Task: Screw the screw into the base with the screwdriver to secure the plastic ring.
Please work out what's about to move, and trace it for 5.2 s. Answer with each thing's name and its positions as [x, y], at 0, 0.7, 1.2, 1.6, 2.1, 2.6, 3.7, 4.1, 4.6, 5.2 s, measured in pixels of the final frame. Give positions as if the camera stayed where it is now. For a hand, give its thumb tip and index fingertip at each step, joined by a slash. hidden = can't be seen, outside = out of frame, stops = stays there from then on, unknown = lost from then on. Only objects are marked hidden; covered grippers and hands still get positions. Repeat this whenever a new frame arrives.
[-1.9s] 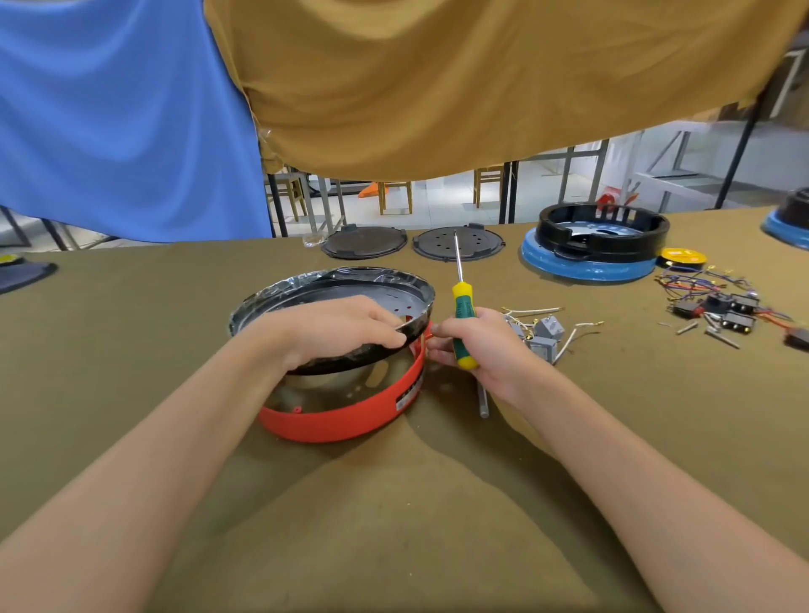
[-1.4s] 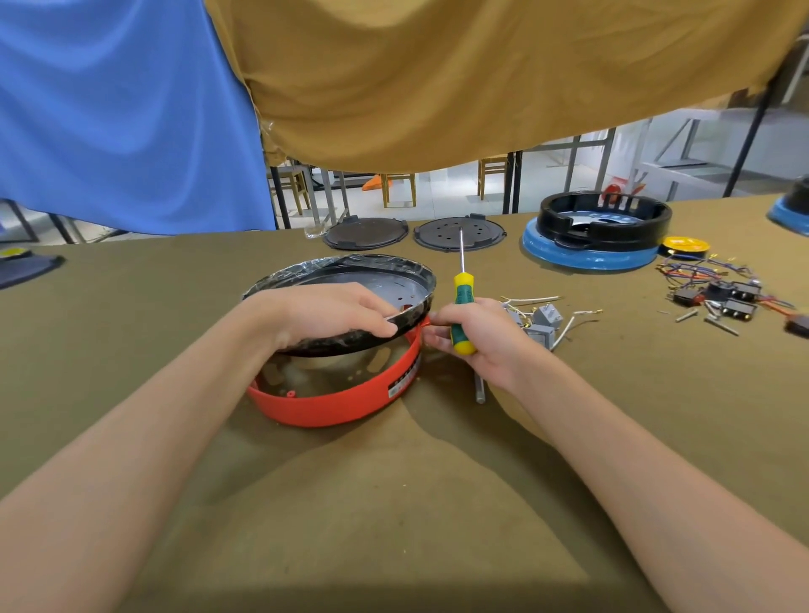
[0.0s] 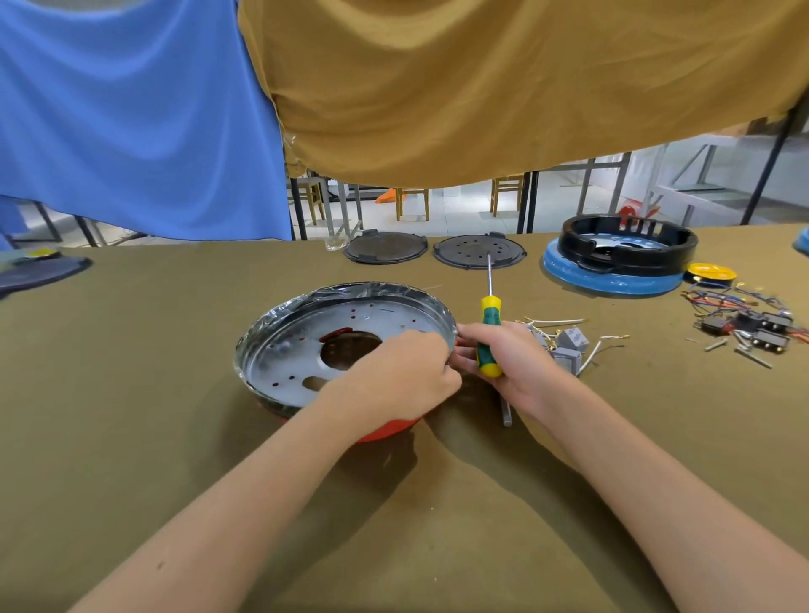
green and yellow screwdriver: [490, 312] [486, 310] [485, 311] [484, 311] [484, 311] [485, 309] [465, 307] [470, 309] [443, 289] [463, 265]
red plastic ring: [360, 407] [340, 406] [345, 407] stops
left hand: [448, 362]/[431, 376] [446, 359]/[432, 378] [446, 362]/[435, 372] [440, 369]/[428, 379] [441, 375]/[423, 377] [420, 398]/[389, 355] [419, 401]/[386, 370] stops
right hand: [454, 328]/[456, 330] [446, 318]/[448, 330] [447, 319]/[448, 332] [445, 321]/[448, 330] [443, 319]/[448, 329] [445, 321]/[448, 331] [436, 356]/[444, 333] [427, 333]/[441, 327] [457, 286]/[464, 280] [477, 210]/[492, 227]

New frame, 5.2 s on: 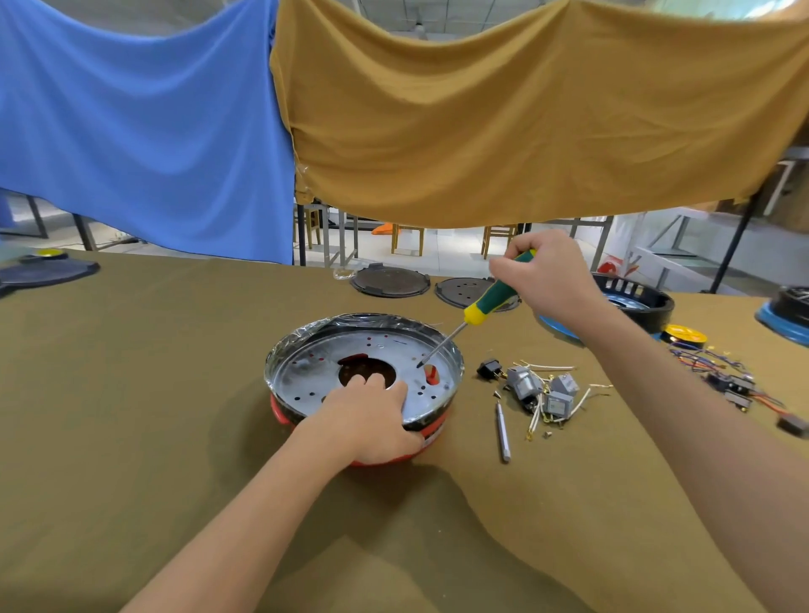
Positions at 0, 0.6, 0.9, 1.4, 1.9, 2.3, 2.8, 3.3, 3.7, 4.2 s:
green and yellow screwdriver: [478, 311] [489, 305] [487, 306] [465, 302] [460, 302] [469, 305] [467, 306] [464, 305] stops
right hand: [494, 265]/[506, 281] [490, 252]/[505, 265] [488, 255]/[501, 266] [445, 268]/[461, 254] [440, 257]/[455, 247] [446, 257]/[472, 257] [434, 256]/[475, 254] [446, 259]/[461, 253] [437, 252]/[466, 253] [440, 259]/[450, 254]

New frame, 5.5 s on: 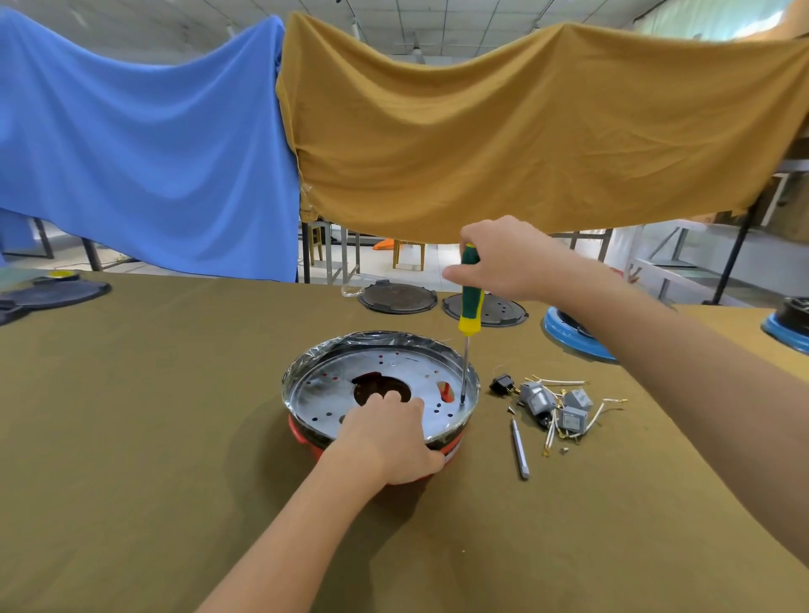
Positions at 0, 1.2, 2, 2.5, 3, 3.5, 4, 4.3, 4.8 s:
right hand: [443, 268]/[471, 268] [449, 263]/[471, 263] [447, 269]/[467, 260] [459, 264]/[472, 257] [461, 261]/[460, 253] [462, 257]/[460, 252] [456, 263]/[457, 253] [450, 261]/[474, 249] [447, 261]/[469, 250]

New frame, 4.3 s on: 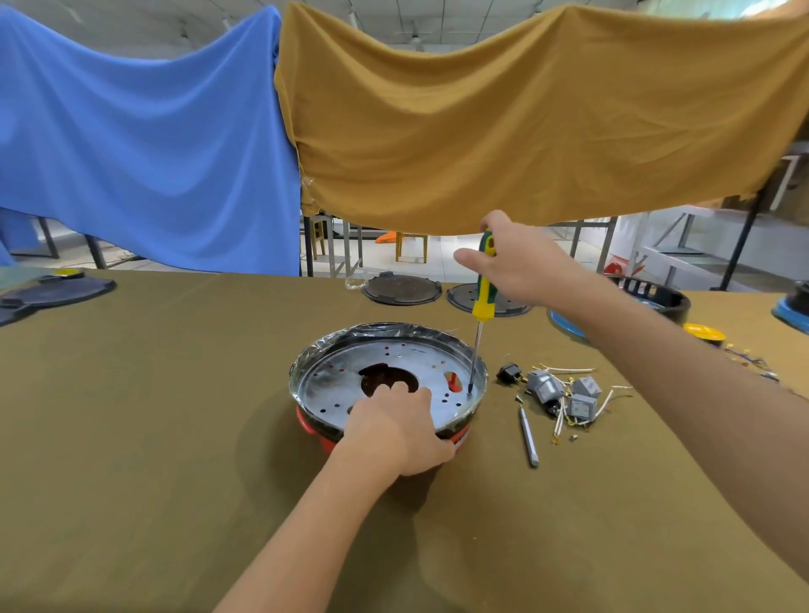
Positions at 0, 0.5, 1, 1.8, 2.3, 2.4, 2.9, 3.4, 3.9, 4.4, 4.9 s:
green and yellow screwdriver: [484, 308] [478, 310] [476, 310] [470, 311] [482, 308] [472, 297] [489, 310] [502, 335] [503, 343] [492, 343] [505, 344]
round perforated metal base: [388, 382] [387, 381] [387, 382] [387, 382] [388, 382] [388, 382] [390, 381] [388, 384] [389, 384] [389, 404] [390, 401]
red plastic ring: [384, 439] [383, 438] [383, 439] [383, 438] [385, 439] [385, 438] [387, 437] [387, 457] [384, 465] [409, 496] [404, 491]
left hand: [452, 440]/[421, 406] [452, 440]/[422, 404] [452, 440]/[422, 403] [452, 441]/[422, 400] [455, 436]/[418, 413] [457, 436]/[419, 414] [447, 439]/[417, 435] [320, 371]/[306, 359] [314, 369]/[330, 361] [342, 333]/[355, 348] [308, 396]/[322, 394]
right hand: [455, 249]/[479, 236] [452, 249]/[474, 238] [451, 252]/[464, 234] [453, 243]/[455, 230] [475, 237]/[473, 220] [475, 232]/[470, 211] [508, 344]/[507, 324] [460, 360]/[476, 371] [465, 365]/[473, 373] [458, 363]/[468, 378] [475, 369]/[488, 377]

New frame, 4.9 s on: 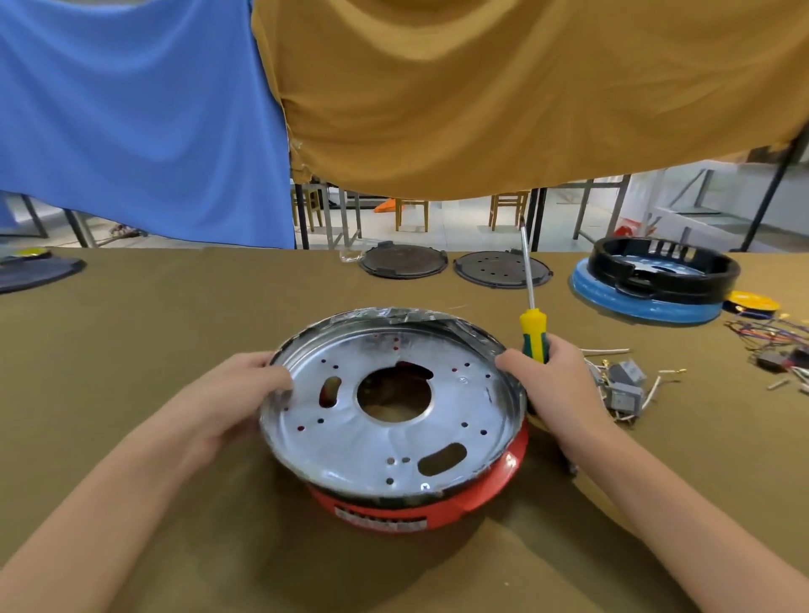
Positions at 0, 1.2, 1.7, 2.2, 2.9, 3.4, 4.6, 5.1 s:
green and yellow screwdriver: [533, 325] [544, 337] [543, 336] [541, 333] [546, 336] [543, 340] [584, 329] [535, 337]
round perforated metal base: [394, 398] [402, 395] [403, 395] [403, 394] [396, 389] [391, 378] stops
red plastic ring: [415, 509] [412, 506] [411, 506] [411, 506] [407, 501] [403, 480] stops
left hand: [294, 395]/[311, 392] [305, 384]/[309, 382] [307, 381]/[307, 379] [309, 377]/[310, 378] [314, 331]/[330, 353] [316, 336]/[328, 351] [301, 367]/[330, 346] [299, 365]/[328, 337]
right hand: [496, 357]/[513, 365] [508, 377]/[522, 370] [510, 377]/[528, 371] [509, 364]/[518, 368] [504, 355]/[516, 366] [499, 362]/[502, 361] [566, 372]/[582, 367] [544, 369]/[550, 360]

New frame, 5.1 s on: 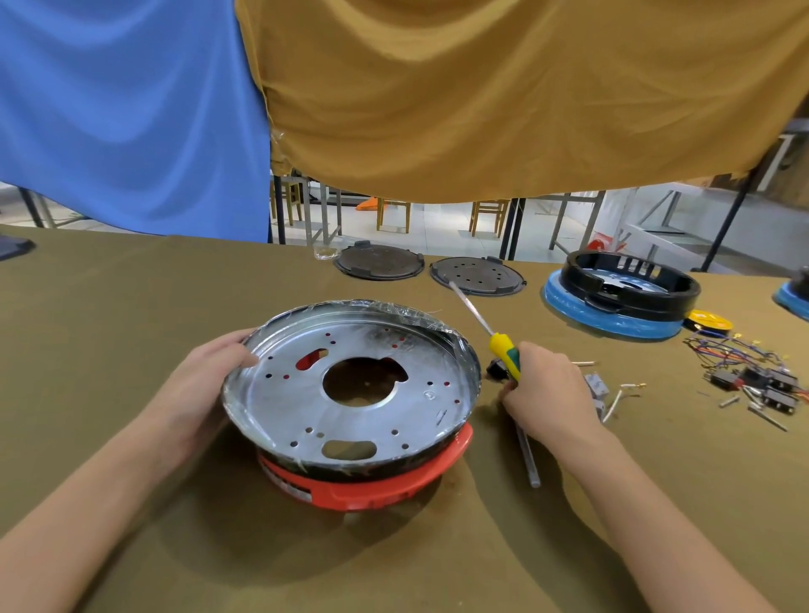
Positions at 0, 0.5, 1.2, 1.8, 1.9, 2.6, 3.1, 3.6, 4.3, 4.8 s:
green and yellow screwdriver: [503, 348] [498, 276] [424, 334] [428, 334] [428, 334] [443, 313] [514, 320] [506, 328] stops
left hand: [258, 367]/[291, 339] [260, 364]/[291, 332] [255, 357]/[279, 315] [254, 372]/[281, 318] [254, 370]/[280, 316] [267, 342]/[269, 301] [490, 436]/[441, 417] [460, 391]/[464, 396] [451, 380]/[458, 384] [457, 378]/[461, 386]
right hand: [510, 379]/[516, 371] [459, 353]/[480, 326] [450, 402]/[446, 371] [454, 397]/[448, 366] [454, 396]/[447, 367] [455, 377]/[464, 355] [474, 348]/[488, 357] [471, 353]/[480, 364] [468, 354]/[474, 363] [467, 353]/[473, 361]

